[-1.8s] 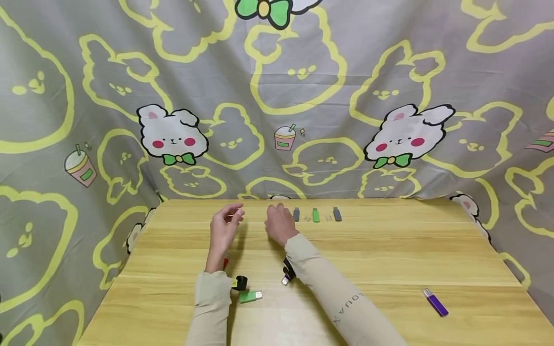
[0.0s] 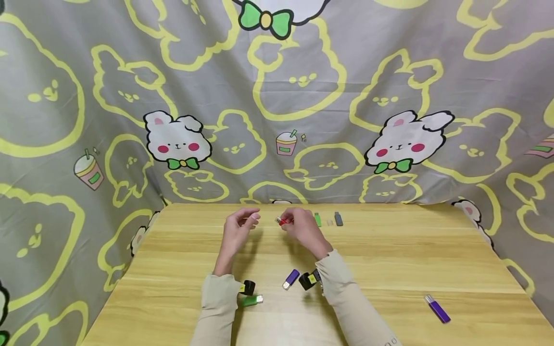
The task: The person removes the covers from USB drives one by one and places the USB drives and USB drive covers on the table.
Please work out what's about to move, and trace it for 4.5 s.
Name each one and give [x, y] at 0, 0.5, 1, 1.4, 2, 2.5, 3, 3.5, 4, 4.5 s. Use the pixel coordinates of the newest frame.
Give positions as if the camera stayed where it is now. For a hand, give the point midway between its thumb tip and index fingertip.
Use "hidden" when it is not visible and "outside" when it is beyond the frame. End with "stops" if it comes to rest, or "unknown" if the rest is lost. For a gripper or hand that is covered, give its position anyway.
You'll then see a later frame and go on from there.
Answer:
red USB drive: [284, 222] [301, 224] [306, 224] [301, 226] [301, 227] [301, 228] [301, 228] [304, 230] [313, 228] [288, 217]
clear USB drive cover: [279, 220] [295, 222] [299, 223] [294, 224] [295, 226] [295, 227] [295, 227] [288, 226] [266, 215] [258, 214]
left hand: [257, 213] [273, 216] [289, 220] [296, 222] [298, 224] [298, 225] [298, 225] [289, 222] [267, 214] [259, 213]
right hand: [281, 226] [297, 225] [303, 225] [299, 228] [299, 229] [300, 230] [301, 231] [306, 232] [313, 229] [288, 215]

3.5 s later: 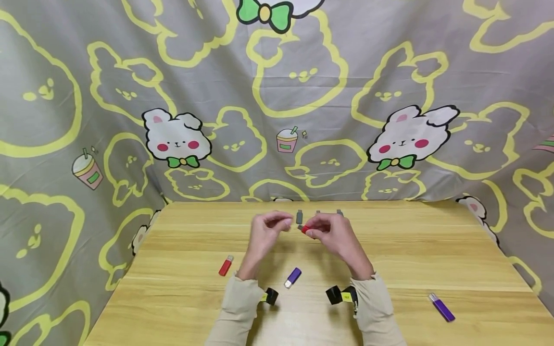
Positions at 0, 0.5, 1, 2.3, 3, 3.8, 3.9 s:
red USB drive: [306, 229] [315, 227] [289, 216] [278, 221] stops
clear USB drive cover: [289, 225] [267, 213] [259, 213] [256, 217] [264, 213] [269, 219] [269, 219]
left hand: [290, 220] [267, 212] [259, 212] [257, 216] [264, 214] [269, 219] [269, 219]
right hand: [307, 231] [314, 227] [289, 213] [280, 212] [298, 229] [359, 256] [366, 253]

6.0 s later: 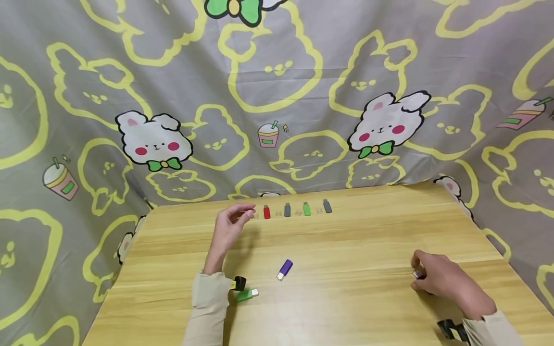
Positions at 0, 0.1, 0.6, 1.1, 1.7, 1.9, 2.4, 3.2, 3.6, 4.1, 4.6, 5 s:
purple USB drive: [420, 275] [420, 275] [408, 266] [384, 233] [352, 212] [337, 208] [313, 208] [293, 218] [287, 216] stops
clear USB drive cover: [415, 273] [415, 273] [402, 264] [377, 230] [344, 209] [329, 206] [306, 206] [285, 216] [282, 216] stops
left hand: [252, 210] [252, 211] [255, 211] [262, 211] [268, 213] [270, 213] [274, 213] [283, 216] stops
right hand: [415, 279] [416, 279] [406, 268] [377, 238] [345, 213] [333, 208] [309, 208] [290, 218] stops

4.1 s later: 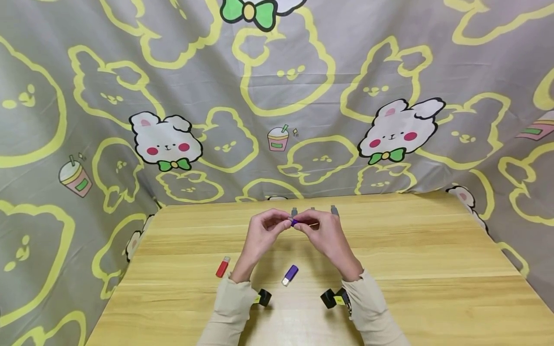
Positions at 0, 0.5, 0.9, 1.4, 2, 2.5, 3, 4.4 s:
purple USB drive: [295, 222] [295, 223] [294, 223] [301, 223] [335, 210] [341, 230] [344, 234] [344, 235]
clear USB drive cover: [290, 221] [290, 222] [289, 223] [278, 216] [268, 213] [275, 219] [281, 223] [334, 235]
left hand: [291, 221] [291, 221] [290, 221] [279, 217] [270, 214] [277, 220] [283, 224] [336, 234]
right hand: [294, 223] [294, 224] [293, 224] [301, 224] [336, 211] [343, 226] [345, 232] [366, 218]

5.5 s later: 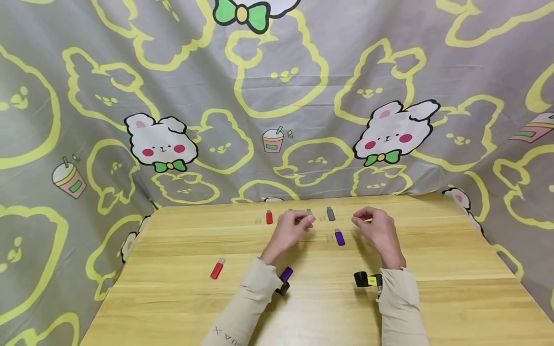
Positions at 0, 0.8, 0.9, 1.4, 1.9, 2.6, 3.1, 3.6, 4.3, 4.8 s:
purple USB drive: [287, 274] [287, 274] [287, 274] [287, 274] [284, 276] [294, 244] [299, 232] [296, 232] [295, 233] [317, 226]
clear USB drive cover: [279, 283] [279, 283] [279, 283] [279, 283] [279, 282] [288, 245] [292, 231] [289, 232] [289, 233] [272, 225]
left hand: [314, 220] [266, 216] [264, 216] [256, 216] [257, 216] [268, 219] [289, 229] [293, 231] [292, 232] [274, 223]
right hand: [354, 220] [306, 240] [298, 248] [283, 275] [284, 279] [294, 248] [297, 234] [295, 234] [296, 236] [316, 228]

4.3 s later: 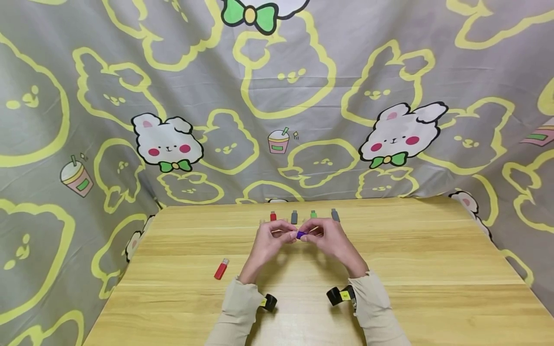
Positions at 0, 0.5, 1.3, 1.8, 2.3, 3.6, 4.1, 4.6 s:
purple USB drive: [300, 235] [322, 228] [320, 238] stops
clear USB drive cover: [294, 235] [277, 226] [279, 230] [282, 229] [290, 231] [311, 239] stops
left hand: [297, 234] [279, 224] [280, 228] [283, 229] [292, 233] [314, 238] [294, 221] [249, 210]
right hand: [301, 238] [321, 230] [321, 236] [320, 240] [324, 236] [366, 222] [360, 220] [336, 219]

